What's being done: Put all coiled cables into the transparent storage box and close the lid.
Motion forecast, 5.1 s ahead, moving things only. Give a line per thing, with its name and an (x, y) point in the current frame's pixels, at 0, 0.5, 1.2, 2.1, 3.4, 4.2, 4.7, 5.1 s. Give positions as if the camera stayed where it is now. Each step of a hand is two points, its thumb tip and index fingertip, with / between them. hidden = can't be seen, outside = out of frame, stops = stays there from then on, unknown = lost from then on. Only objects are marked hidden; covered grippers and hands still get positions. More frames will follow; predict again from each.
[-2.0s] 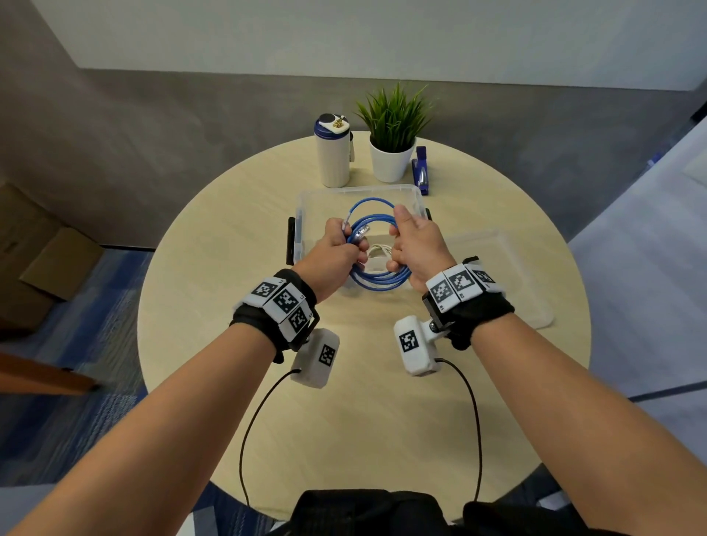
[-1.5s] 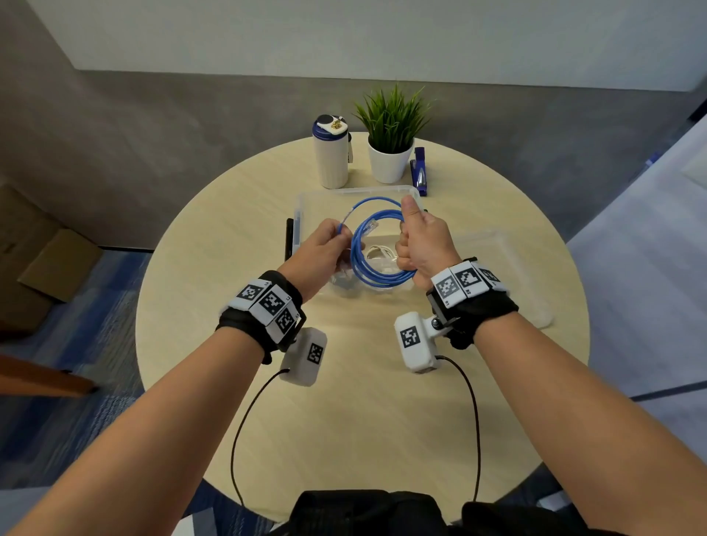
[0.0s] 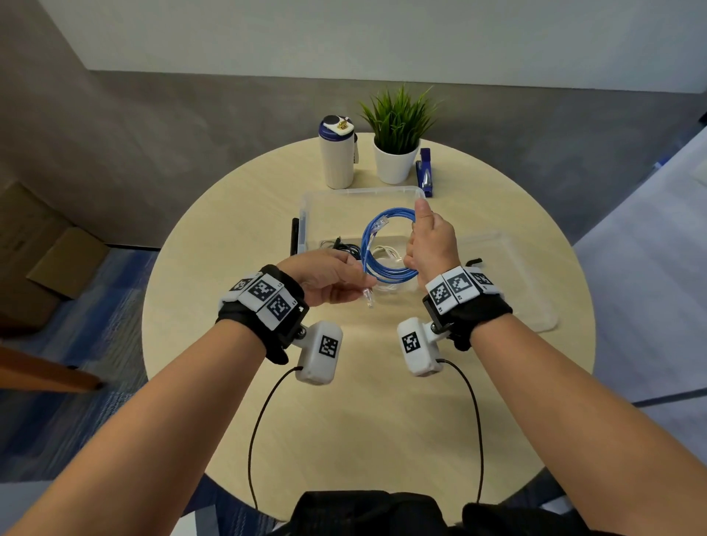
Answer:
coiled blue cable: (392, 245) (393, 242) (396, 242) (389, 231) (379, 239) (378, 235) (381, 243) (380, 236)
left hand: (373, 285)/(362, 274) (385, 250)/(378, 270) (372, 280)/(359, 274) (365, 247)/(378, 243) (369, 250)/(369, 238) (362, 246)/(361, 225) (349, 249)/(367, 221) (357, 211)/(372, 222)
right hand: (420, 197)/(413, 223) (421, 197)/(411, 220) (427, 197)/(419, 222) (427, 190)/(417, 219) (400, 200)/(388, 214) (402, 203)/(393, 217) (399, 207)/(394, 227) (391, 200)/(398, 218)

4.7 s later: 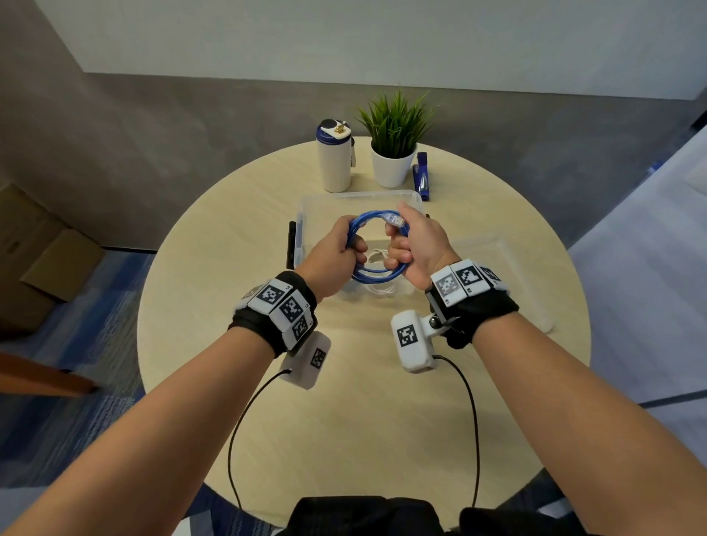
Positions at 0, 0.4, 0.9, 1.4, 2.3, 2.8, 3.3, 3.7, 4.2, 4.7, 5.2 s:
coiled blue cable: (378, 246) (377, 240) (367, 251) (362, 260) (370, 256) (372, 246) (375, 233) (377, 238) (379, 235) (380, 237) (377, 242)
left hand: (346, 252)/(364, 225) (354, 215)/(369, 226) (349, 214)/(351, 239) (349, 221)/(353, 245) (357, 223)/(359, 244) (352, 217)/(362, 233) (336, 267)/(344, 265) (337, 269)/(344, 264) (339, 264)/(348, 263) (350, 263)/(361, 258) (352, 260)/(363, 255)
right hand: (396, 211)/(390, 231) (387, 205)/(395, 222) (359, 228)/(367, 231) (371, 239)/(361, 240) (379, 225)/(371, 228) (384, 223)/(383, 238) (389, 215)/(393, 222) (384, 231)/(397, 229) (407, 204)/(407, 208) (390, 213)/(396, 221) (372, 228)/(384, 228)

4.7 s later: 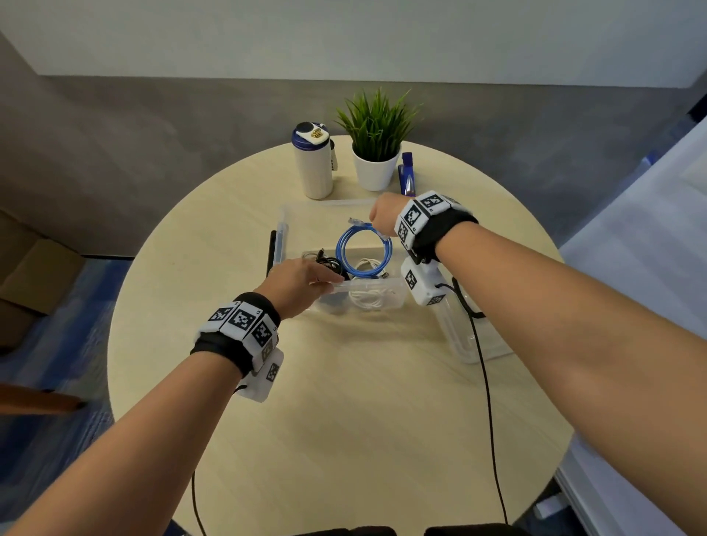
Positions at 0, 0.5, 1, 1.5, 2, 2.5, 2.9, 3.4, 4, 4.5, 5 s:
transparent lid with black handle: (487, 306) (487, 306) (487, 306) (487, 306) (478, 296) (495, 228) (429, 217) (353, 242) (346, 240) stops
left hand: (330, 285)/(342, 278) (332, 282)/(344, 275) (362, 276)/(369, 274) (457, 328)/(451, 313) (459, 309)/(437, 310) (479, 278)/(478, 273) (368, 185)/(348, 199) (283, 235)/(282, 236) (284, 242)/(262, 246) (272, 230)/(280, 245) (283, 240)/(291, 249)
right hand: (373, 225)/(379, 233) (355, 240)/(368, 239) (393, 216)/(397, 223) (508, 295)/(515, 303) (512, 314)/(513, 319) (532, 267)/(540, 283) (486, 242)/(485, 236) (422, 230)/(424, 238) (407, 223)/(425, 230) (417, 217)/(416, 236) (407, 230)/(405, 239)

